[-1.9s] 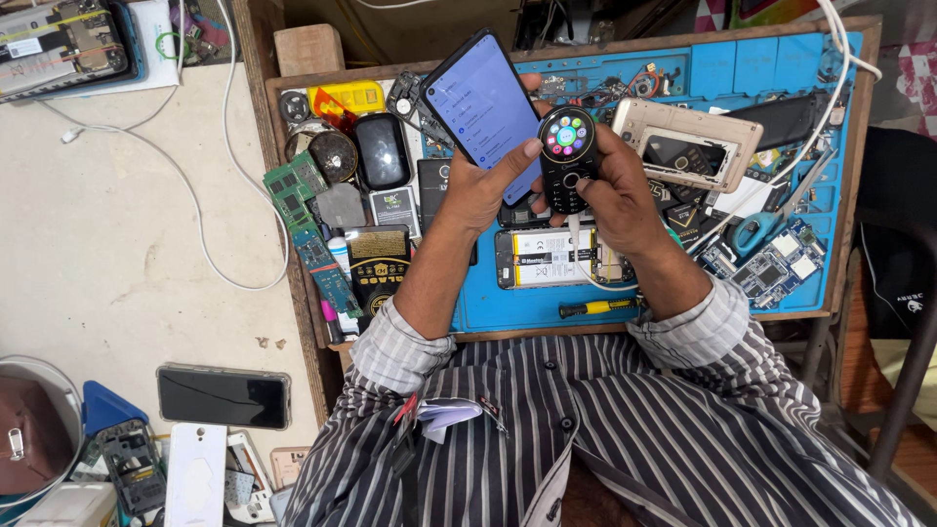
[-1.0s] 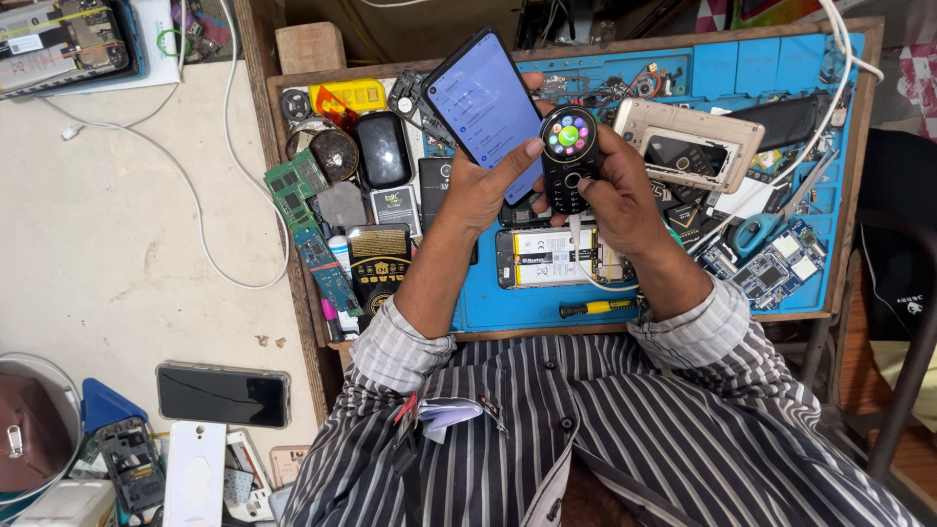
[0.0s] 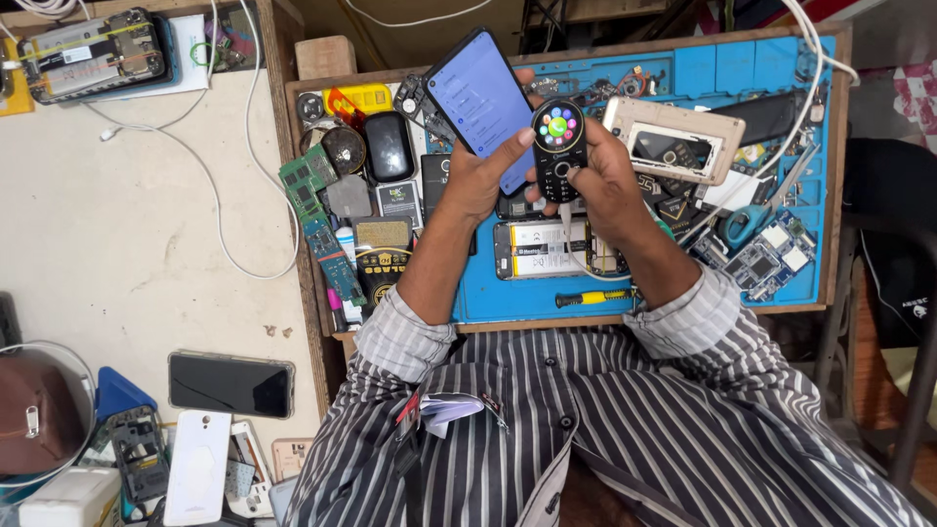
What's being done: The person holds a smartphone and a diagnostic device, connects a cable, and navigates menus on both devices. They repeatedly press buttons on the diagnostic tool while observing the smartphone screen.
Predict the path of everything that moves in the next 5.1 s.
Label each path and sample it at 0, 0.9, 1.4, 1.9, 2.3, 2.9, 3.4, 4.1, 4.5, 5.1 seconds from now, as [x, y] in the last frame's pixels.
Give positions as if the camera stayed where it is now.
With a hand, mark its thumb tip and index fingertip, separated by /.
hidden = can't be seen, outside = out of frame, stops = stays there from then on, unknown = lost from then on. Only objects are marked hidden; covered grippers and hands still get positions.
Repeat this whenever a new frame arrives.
black touchscreen smartphone: [485, 108] [447, 206] [473, 255] [504, 314] [535, 360] [529, 354] [526, 350] [485, 231] [503, 232] [500, 225]
black keypad phone with round screen: [559, 149] [568, 162] [591, 173] [595, 170] [598, 171] [610, 147] [618, 170] [618, 191] [624, 190] [630, 153]
left hand: [534, 133]/[522, 77] [458, 206]/[457, 178] [437, 271]/[431, 227] [533, 358]/[549, 298] [554, 405]/[539, 347] [543, 402]/[525, 341] [544, 408]/[525, 346] [437, 230]/[495, 197] [449, 236]/[522, 191] [472, 242]/[535, 170]
right hand: [568, 168]/[544, 114] [575, 162]/[561, 143] [598, 167]/[582, 158] [597, 144]/[585, 155] [604, 157]/[583, 150] [617, 146]/[597, 113] [625, 175]/[608, 138] [614, 164]/[601, 168] [620, 168]/[607, 169] [641, 154]/[625, 116]

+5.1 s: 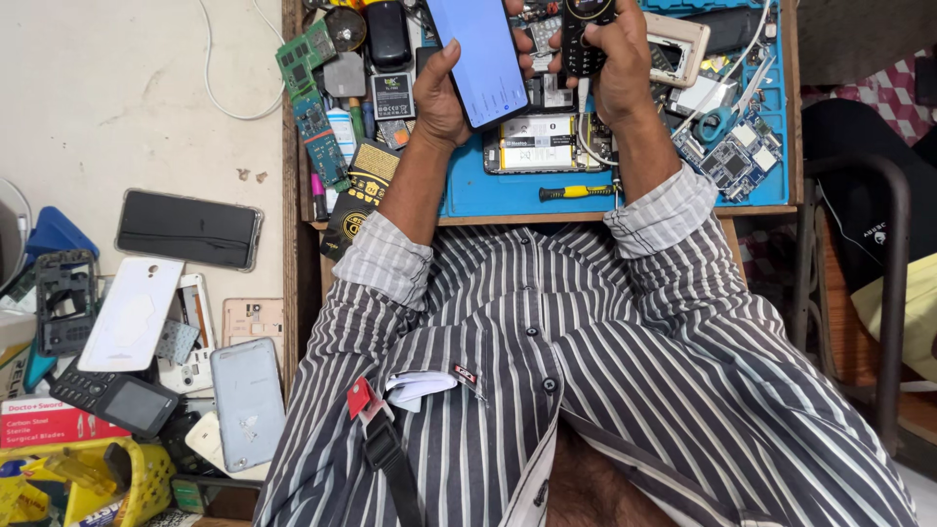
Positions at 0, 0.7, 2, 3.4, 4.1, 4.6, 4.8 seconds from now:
black touchscreen smartphone: [477, 51] [483, 50] [489, 52] [487, 54] [493, 49] stops
left hand: [453, 50]/[508, 10] [458, 46]/[512, 15] [467, 50]/[521, 8] [443, 40]/[521, 11] [445, 41]/[533, 16] stops

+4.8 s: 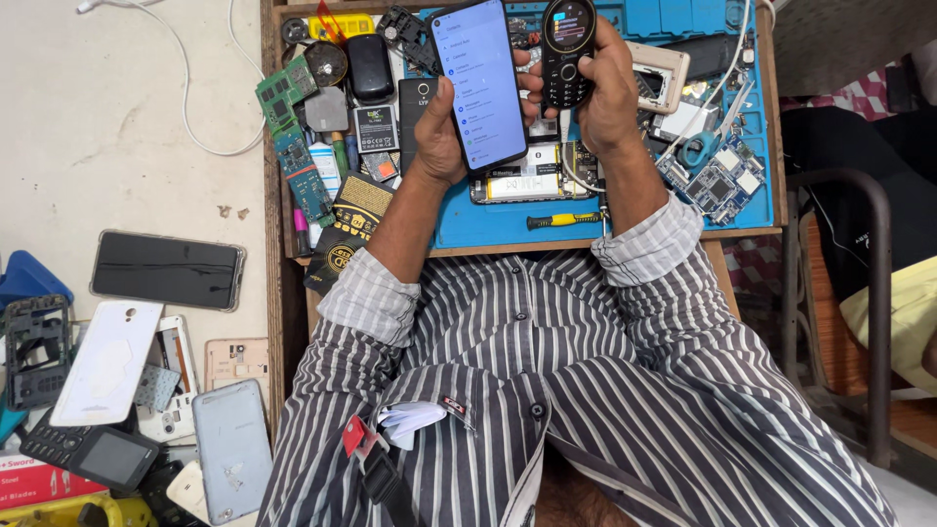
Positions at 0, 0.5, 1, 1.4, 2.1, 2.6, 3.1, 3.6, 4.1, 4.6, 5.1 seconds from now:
right hand: [586, 60]/[557, 27] [577, 66]/[559, 21] [577, 70]/[558, 20] [577, 71]/[558, 21] stops

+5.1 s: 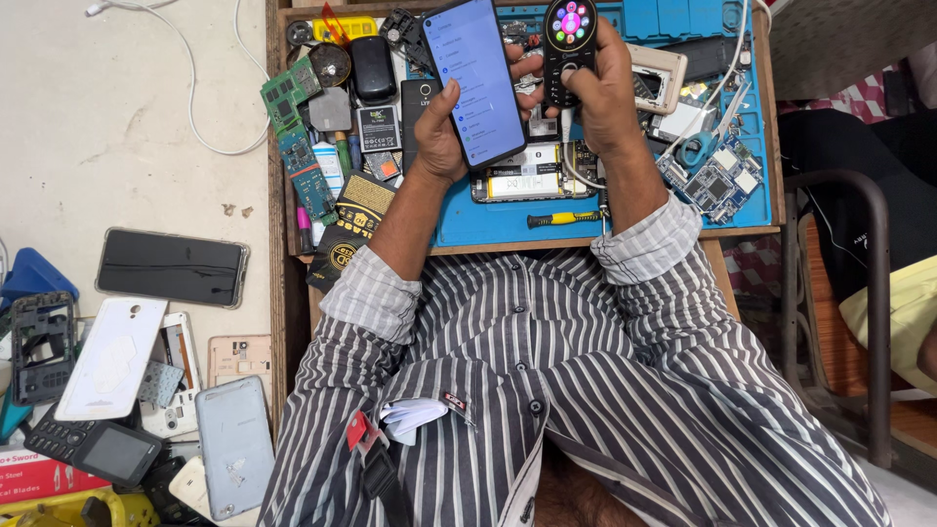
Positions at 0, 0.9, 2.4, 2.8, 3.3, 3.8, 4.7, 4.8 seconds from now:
right hand: [571, 75]/[564, 17] [571, 75]/[566, 12] [576, 69]/[565, 13] [589, 57]/[563, 18] [594, 57]/[566, 11] [578, 60]/[563, 23] [579, 78]/[563, 16] [577, 77]/[564, 15]

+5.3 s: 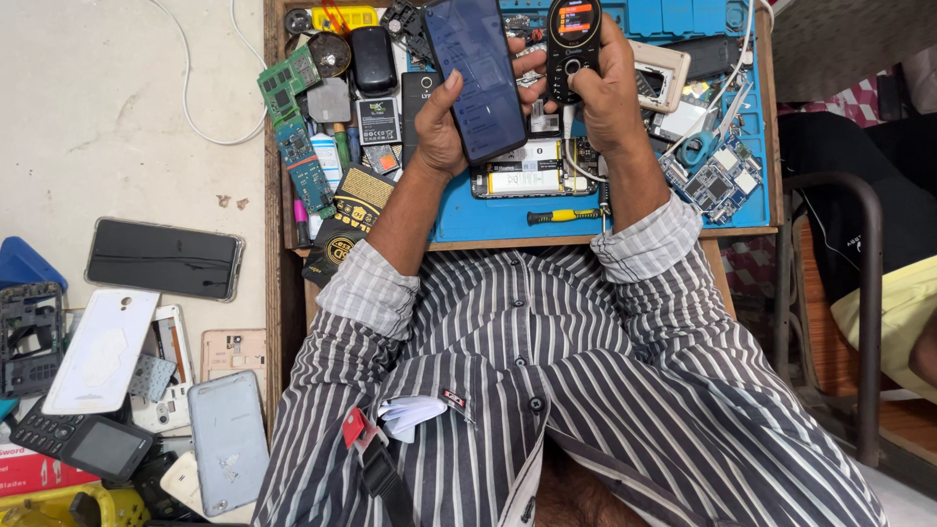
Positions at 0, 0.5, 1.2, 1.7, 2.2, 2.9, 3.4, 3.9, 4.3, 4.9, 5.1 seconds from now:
black touchscreen smartphone: [476, 76] [477, 76] [475, 77] [477, 79] [476, 81] [484, 95] [483, 101] [472, 47] [468, 47] [470, 44] [472, 38]
black keypad phone with round screen: [572, 47] [574, 47] [573, 48] [574, 50] [573, 54] [568, 69] [561, 95] [561, 70] stops
left hand: [456, 79]/[513, 41] [455, 76]/[516, 41] [455, 76]/[514, 42] [455, 79]/[515, 44] [455, 83]/[514, 47] [464, 94]/[522, 63] [475, 73]/[502, 78] [472, 50]/[508, 43] [461, 47]/[504, 40] [456, 42]/[508, 39] [454, 36]/[512, 35]
right hand: [577, 76]/[566, 16] [598, 50]/[571, 12] [583, 70]/[563, 18] [580, 69]/[564, 19] [581, 73]/[565, 18] [571, 75]/[555, 47] [570, 83]/[549, 80] [576, 62]/[553, 64] [571, 72]/[556, 53] [571, 87]/[558, 52] [573, 88]/[559, 53]

